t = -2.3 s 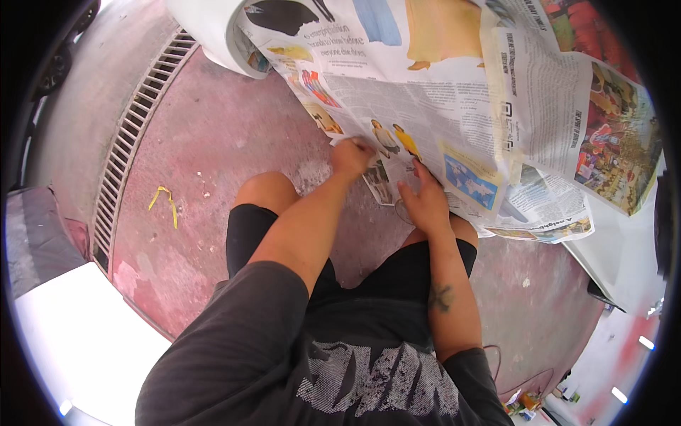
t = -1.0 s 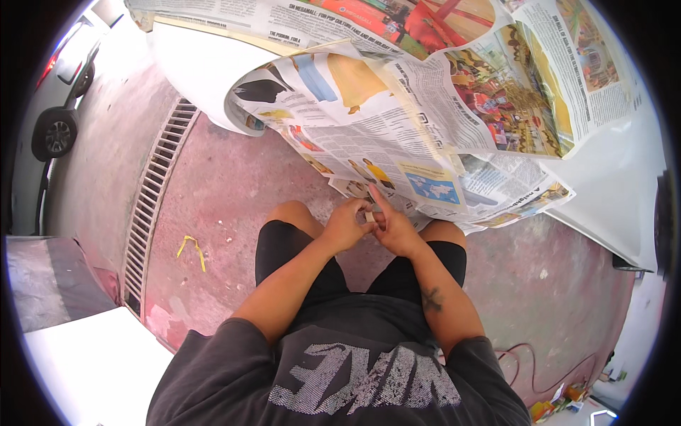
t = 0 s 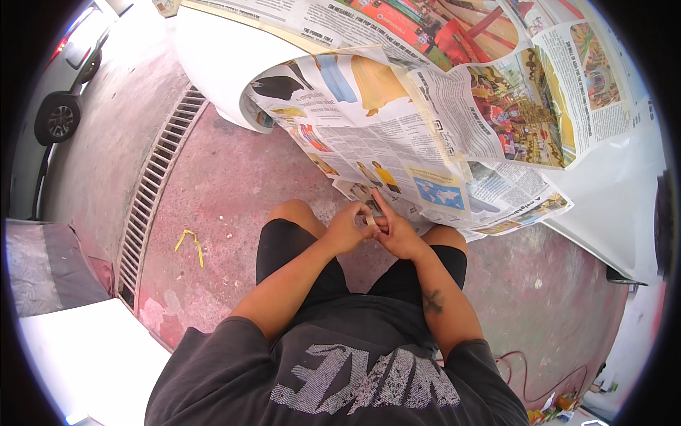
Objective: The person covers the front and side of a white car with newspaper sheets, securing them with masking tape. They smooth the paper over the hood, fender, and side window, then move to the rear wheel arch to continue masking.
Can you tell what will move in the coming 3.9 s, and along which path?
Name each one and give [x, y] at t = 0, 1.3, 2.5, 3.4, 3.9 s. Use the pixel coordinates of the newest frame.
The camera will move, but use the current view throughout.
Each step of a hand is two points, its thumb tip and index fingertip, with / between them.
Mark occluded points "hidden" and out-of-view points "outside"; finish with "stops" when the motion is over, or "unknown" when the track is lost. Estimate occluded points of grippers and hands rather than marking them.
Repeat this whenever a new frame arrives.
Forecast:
masking tape roll: [368, 220] [392, 241] [435, 250] [444, 240] [442, 237]
left hand: [372, 226]/[368, 215] [364, 244]/[353, 245] [428, 201]/[418, 199] [392, 191]/[383, 186] [510, 125]/[544, 124]
right hand: [377, 236]/[376, 190] [396, 227]/[395, 219] [436, 219]/[436, 200] [452, 215]/[449, 214] [450, 214]/[445, 214]

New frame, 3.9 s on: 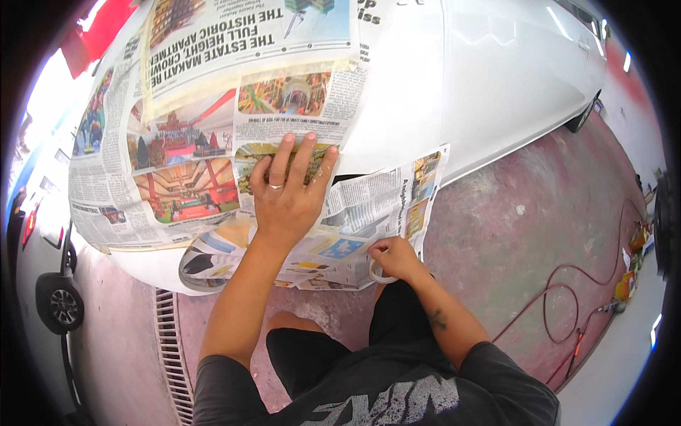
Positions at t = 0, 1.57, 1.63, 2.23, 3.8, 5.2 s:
masking tape roll: [383, 271] [513, 343] [532, 342] [486, 62] hidden hidden
newspaper sheet with blue and yellow advert and garden photos: hidden hidden hidden hidden [545, 48] [568, 22]
right hand: [373, 251]/[373, 253] [499, 322]/[497, 321] [518, 323]/[516, 322] [463, 61]/[473, 72] unknown

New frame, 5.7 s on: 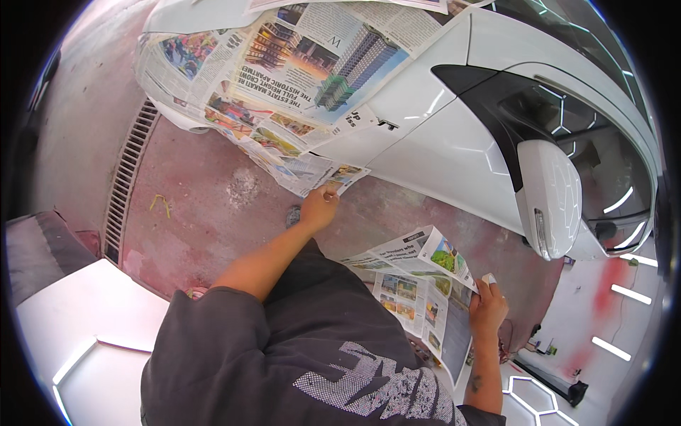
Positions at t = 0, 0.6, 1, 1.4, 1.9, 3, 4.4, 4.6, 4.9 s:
masking tape roll: [488, 281] [488, 242] hidden hidden hidden hidden hidden hidden [382, 150]
newspaper sheet with blue and yellow advert and garden photos: [420, 288] [436, 234] [425, 212] [420, 200] [395, 190] [396, 178] [382, 176] [390, 175] [388, 178]
newspaper sheet with bold headline and small photo column: [332, 177] [331, 182] [313, 189] [318, 193] [323, 195] [329, 184] stops
left hand: [339, 197]/[335, 194] [349, 177]/[355, 179] [339, 194]/[340, 192] [345, 215]/[346, 213] [347, 217]/[349, 217] [374, 121]/[354, 115] [389, 124]/[382, 99] [394, 115]/[391, 89] [389, 131]/[392, 120]
right hand: [478, 294]/[478, 280] [480, 252]/[479, 240] [467, 215]/[460, 206] [464, 184]/[457, 177] [434, 163]/[427, 160] [442, 154]/[440, 178] [403, 125]/[401, 147] [406, 134]/[406, 148] [397, 120]/[397, 129]

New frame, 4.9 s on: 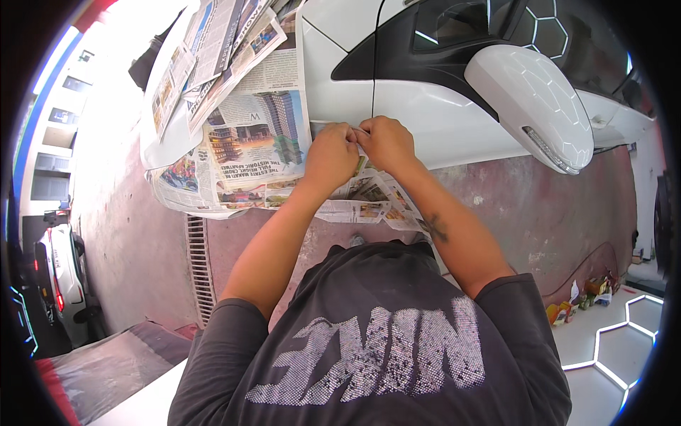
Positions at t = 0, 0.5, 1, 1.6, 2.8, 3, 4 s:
masking tape roll: [361, 165] [454, 111] [441, 99] [444, 86] [450, 117] stops
newspaper sheet with blue and yellow advert and garden photos: [378, 186] [390, 167] [390, 158] [378, 140] [378, 129] [380, 128] [370, 121]
left hand: [353, 149]/[352, 137] [346, 154]/[344, 112] [340, 132]/[336, 91] [323, 138]/[324, 110] [330, 132]/[323, 101] [302, 162]/[293, 151] [320, 171]/[324, 161]
right hand: [355, 134]/[364, 139] [417, 133]/[426, 116] [405, 121]/[413, 117] [411, 99]/[416, 100] [402, 143]/[409, 104] [404, 145]/[410, 106] [398, 139]/[414, 103]

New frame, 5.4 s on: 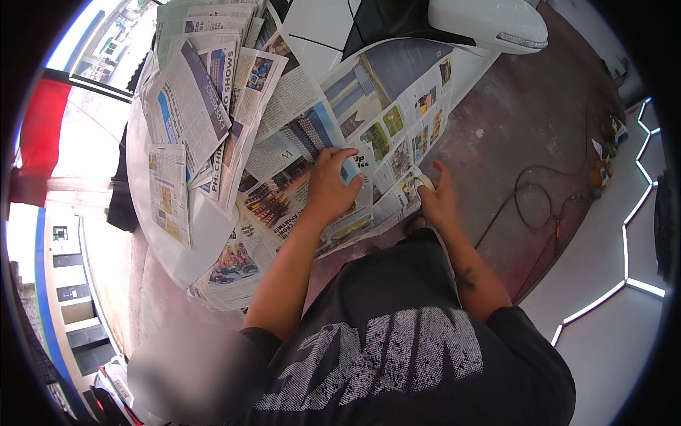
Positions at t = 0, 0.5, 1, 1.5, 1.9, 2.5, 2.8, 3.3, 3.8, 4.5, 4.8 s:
masking tape roll: [425, 182] [396, 180] [378, 172] [379, 167] [378, 167] [383, 158] [385, 142] [389, 114] [392, 86] [378, 84] [382, 81]
left hand: [360, 178]/[356, 156] [364, 183]/[360, 164] [364, 186]/[359, 167] [366, 184]/[359, 166] [361, 170]/[360, 162] [356, 166]/[351, 167] [360, 164]/[353, 167] [357, 157]/[351, 162] [352, 151]/[322, 122] [353, 153]/[325, 122] [356, 157]/[332, 124]
right hand: [424, 180]/[433, 163] [390, 198]/[390, 193] [366, 193]/[369, 187] [367, 188]/[371, 184] [369, 188]/[375, 181] [369, 166]/[372, 145] [375, 154]/[378, 131] [370, 153]/[373, 152] [354, 111]/[356, 113] [325, 110]/[344, 100] [323, 108]/[355, 95]

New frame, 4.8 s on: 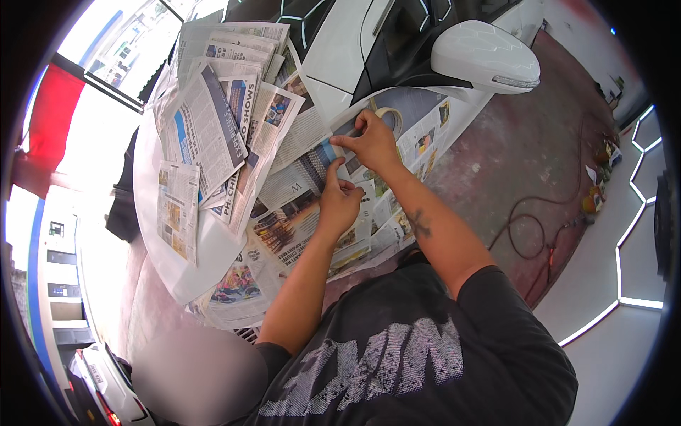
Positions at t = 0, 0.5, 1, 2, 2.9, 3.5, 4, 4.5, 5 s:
masking tape roll: [387, 121] [402, 127] [387, 245] [419, 269] [429, 213] [386, 234] [381, 219] [387, 212] [390, 203]
left hand: [360, 191]/[339, 159] [355, 199]/[344, 180] [379, 262]/[374, 239] [395, 279]/[388, 282] [366, 264]/[366, 257] [350, 242]/[353, 240] [351, 237]/[355, 236] [354, 238]/[355, 233] [352, 237]/[351, 228]
right hand: [332, 143]/[362, 133] [359, 140]/[384, 125] [383, 264]/[403, 212] [410, 278]/[402, 250] [408, 226]/[408, 223] [366, 246]/[368, 239] [358, 237]/[361, 231] [355, 232]/[365, 224] [357, 223]/[371, 207]

